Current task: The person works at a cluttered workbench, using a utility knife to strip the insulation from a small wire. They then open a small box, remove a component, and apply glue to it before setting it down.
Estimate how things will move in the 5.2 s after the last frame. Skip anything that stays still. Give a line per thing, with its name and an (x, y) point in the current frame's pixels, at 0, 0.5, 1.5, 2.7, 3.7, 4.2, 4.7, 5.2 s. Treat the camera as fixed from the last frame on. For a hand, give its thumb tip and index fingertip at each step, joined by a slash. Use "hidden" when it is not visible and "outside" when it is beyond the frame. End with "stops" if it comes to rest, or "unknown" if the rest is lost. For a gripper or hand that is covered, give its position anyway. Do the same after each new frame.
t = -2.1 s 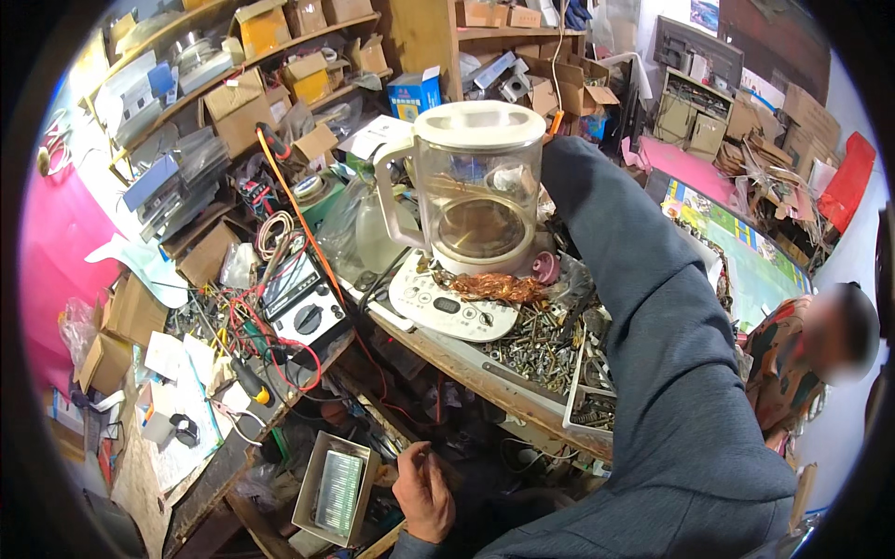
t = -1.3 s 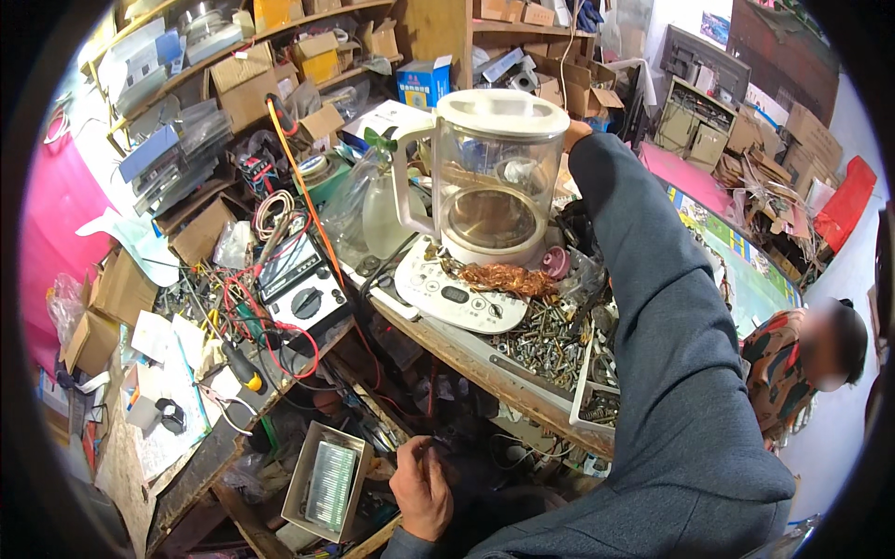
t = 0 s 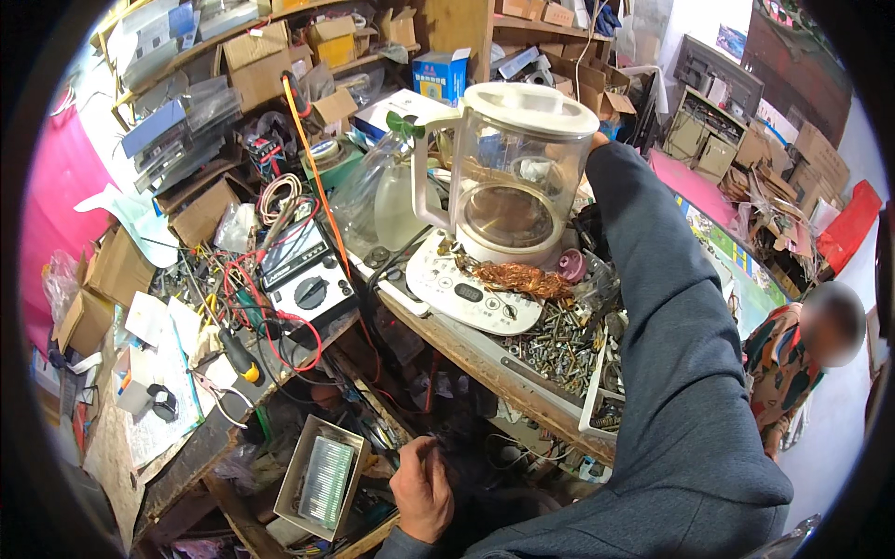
small open cardboard box: (323, 478) (323, 478) (325, 460) (615, 14) (528, 137) (527, 147) stops
left hand: (436, 453)/(430, 440) (452, 434)/(446, 419) (441, 429)/(433, 419) (432, 449)/(433, 441) (436, 455)/(435, 444) (437, 452)/(435, 438) (440, 480)/(439, 467) (274, 467)/(275, 459)
right hand: (543, 149)/(544, 140) (585, 124)/(580, 118) (336, 520)/(329, 511) (601, 12)/(601, 2) (555, 137)/(535, 124) (569, 102)/(563, 90) outside (370, 430)/(370, 421)

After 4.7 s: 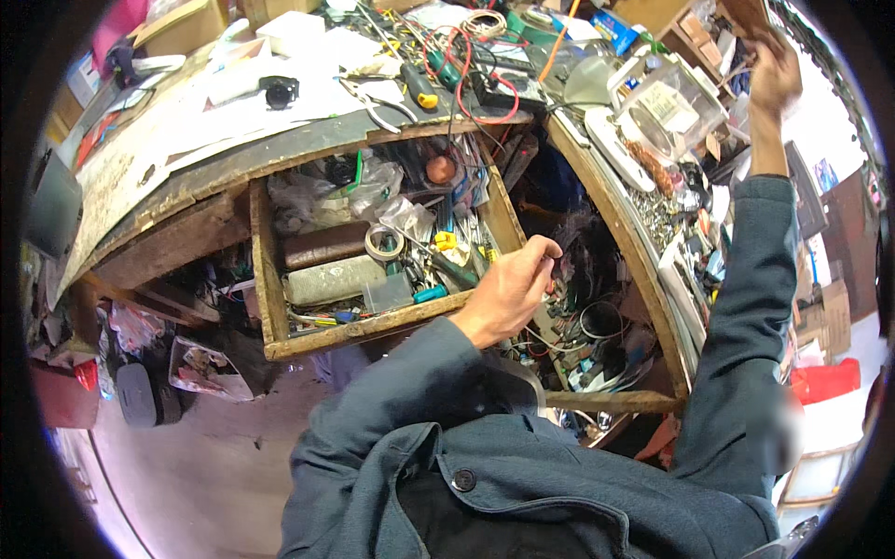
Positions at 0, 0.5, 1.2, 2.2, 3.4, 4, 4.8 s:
orange-yellow utility knife: hidden (354, 200) hidden (372, 211) (359, 208) stops
small silver-white tube: hidden hidden hidden (417, 205) (405, 200) stops
left hand: (545, 264)/(551, 251) (381, 192)/(384, 187) (379, 201)/(378, 193) (403, 207)/(408, 206) (392, 209)/(392, 196) stops
right hand: (760, 43)/(764, 29) (499, 201)/(499, 197) (462, 228)/(469, 228) (431, 198)/(427, 209) (445, 277)/(456, 233) (389, 280)/(407, 264) (471, 264)/(472, 246)

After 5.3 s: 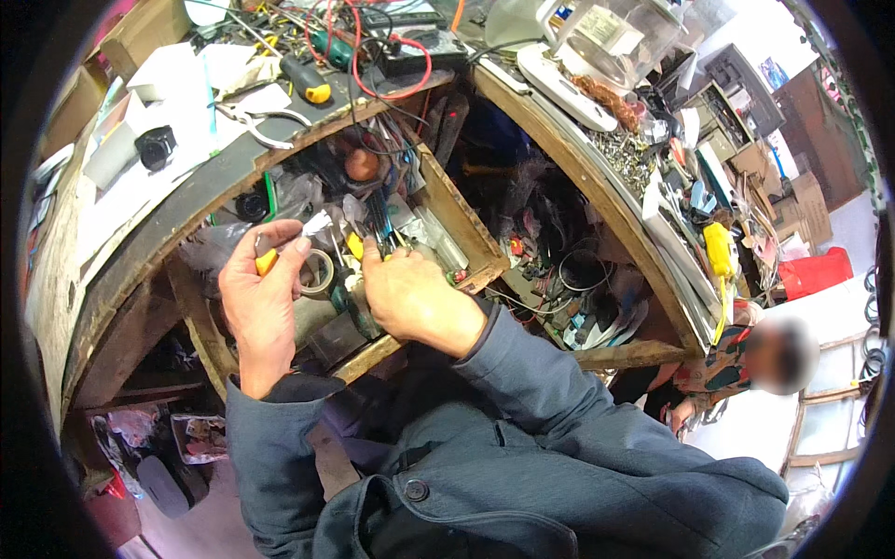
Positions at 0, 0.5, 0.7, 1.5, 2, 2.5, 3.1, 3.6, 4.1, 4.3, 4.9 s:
orange-yellow utility knife: (266, 261) (243, 263) (238, 265) (209, 277) (205, 274) (219, 259) (215, 261) (219, 263) stops
small silver-white tube: (316, 224) (282, 217) (275, 216) (231, 219) (230, 212) (252, 199) (248, 203) (252, 202) (255, 206) stops
slim yellow-handled screwdriver: hidden (371, 251) (366, 248) (350, 258) (349, 262) (364, 272) (324, 303) stops
left hand: (303, 241)/(298, 226) (274, 233)/(265, 219) (266, 232)/(256, 219) (229, 236)/(216, 228) (226, 230)/(215, 221) (247, 220)/(238, 212) (243, 222)/(235, 214) (247, 225)/(237, 214) stops
right hand: (382, 280)/(379, 242) (371, 295)/(372, 261) (368, 298)/(369, 264) (336, 326)/(347, 273) (380, 276)/(360, 239) (383, 267)/(359, 233) (355, 248)/(335, 220) (421, 261)/(412, 246) (417, 251)/(407, 237) (419, 250)/(411, 239) (408, 277)/(417, 260)

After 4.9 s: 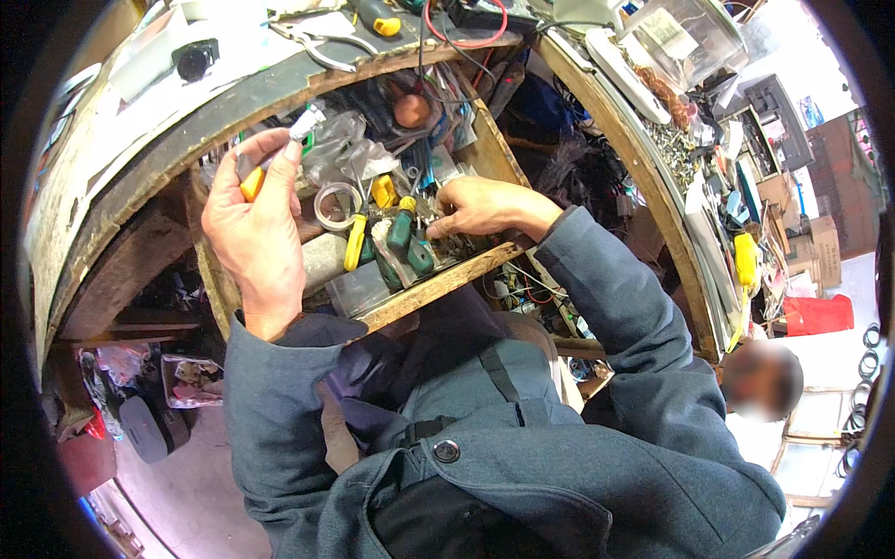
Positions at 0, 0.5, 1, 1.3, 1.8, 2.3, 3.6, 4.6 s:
green screwdriver with yellow collar: (401, 226) (401, 226) (401, 226) (401, 226) (401, 226) (401, 226) (483, 228) hidden
right hand: (440, 233)/(450, 217) (475, 197)/(481, 192) (448, 233)/(435, 202) (448, 220)/(444, 201) (469, 200)/(466, 196) (472, 185)/(460, 177) (467, 214)/(483, 200) (451, 219)/(440, 211)

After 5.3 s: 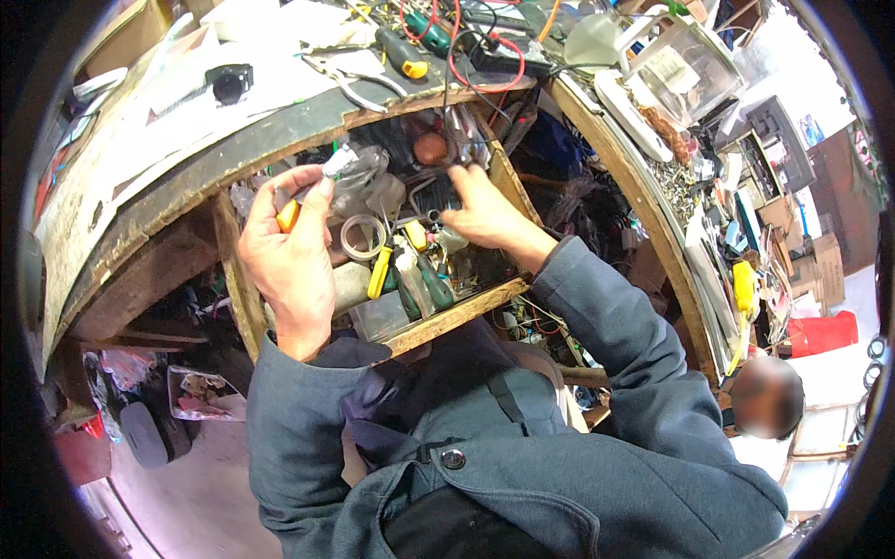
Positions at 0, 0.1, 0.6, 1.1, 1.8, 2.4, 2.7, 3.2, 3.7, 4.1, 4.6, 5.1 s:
orange-yellow utility knife: (288, 215) (284, 217) (276, 219) (278, 220) (279, 218) (278, 221) (281, 217) (283, 217) (277, 217) (274, 222) (260, 225) (271, 222)
small silver-white tube: (338, 162) (336, 164) (325, 168) (325, 170) (325, 170) (324, 168) (330, 164) (333, 164) (327, 164) (322, 169) (303, 175) (319, 169)
orange rubber bulb blower: (429, 148) (429, 148) (429, 148) (429, 148) (429, 148) (429, 148) (429, 148) (429, 148) (429, 148) (385, 156) (377, 150) (373, 165)
blue packets: (468, 140) (468, 140) (444, 140) (467, 140) (445, 139) (464, 137) hidden hidden hidden hidden hidden hidden
left hand: (324, 184)/(315, 171) (323, 187)/(314, 173) (311, 186)/(303, 173) (313, 189)/(302, 176) (316, 189)/(305, 176) (313, 189)/(304, 179) (318, 188)/(307, 175) (322, 186)/(313, 175) (316, 185)/(305, 173) (311, 187)/(302, 174) (293, 190)/(283, 180) (308, 189)/(297, 179)
right hand: (448, 213)/(452, 172) (442, 222)/(442, 183) (411, 241)/(414, 195) (448, 209)/(450, 167) (414, 224)/(419, 186) (456, 189)/(462, 172) (418, 176)/(424, 159) (416, 158)/(389, 128) (408, 155)/(385, 124) (351, 200)/(378, 135) (366, 193)/(358, 136) (403, 152)/(409, 140)

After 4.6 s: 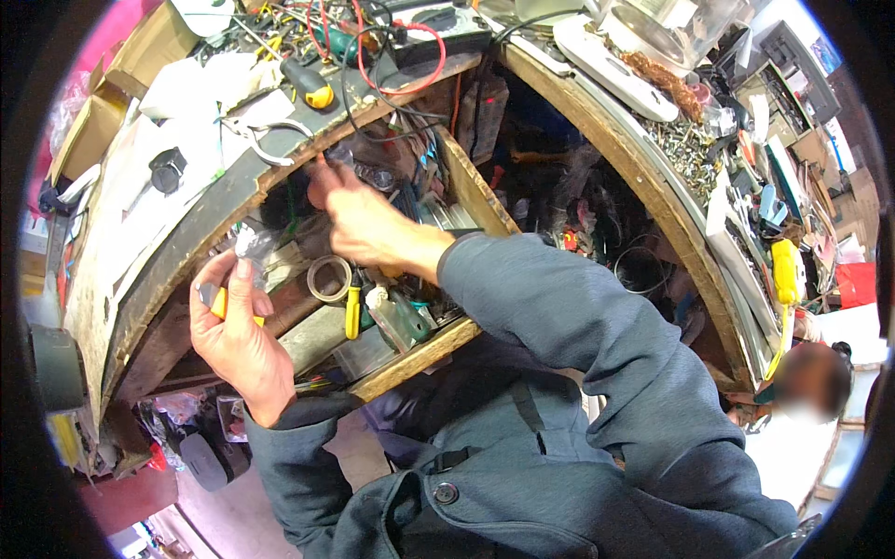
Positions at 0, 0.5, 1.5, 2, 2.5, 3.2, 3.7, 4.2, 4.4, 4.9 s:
small silver-white tube: (248, 242) (260, 233) (260, 228) (257, 231) (255, 234) (248, 232) (255, 229) stops
orange rubber bulb blower: (323, 187) (334, 195) (334, 195) (324, 215) (313, 222) stops
dark shiny plastic bag: (369, 170) (367, 162) (363, 149) (335, 163) (328, 165) (321, 170) (348, 166) (311, 176) (312, 177) (329, 171)
right hand: (337, 223)/(317, 165) (375, 165)/(382, 149) (378, 150)/(379, 150) (332, 189)/(355, 158) (311, 215)/(338, 164) (336, 211)/(339, 195) (381, 166)/(376, 140) (328, 227)/(318, 172) (330, 231)/(328, 172) (372, 188)/(360, 151)

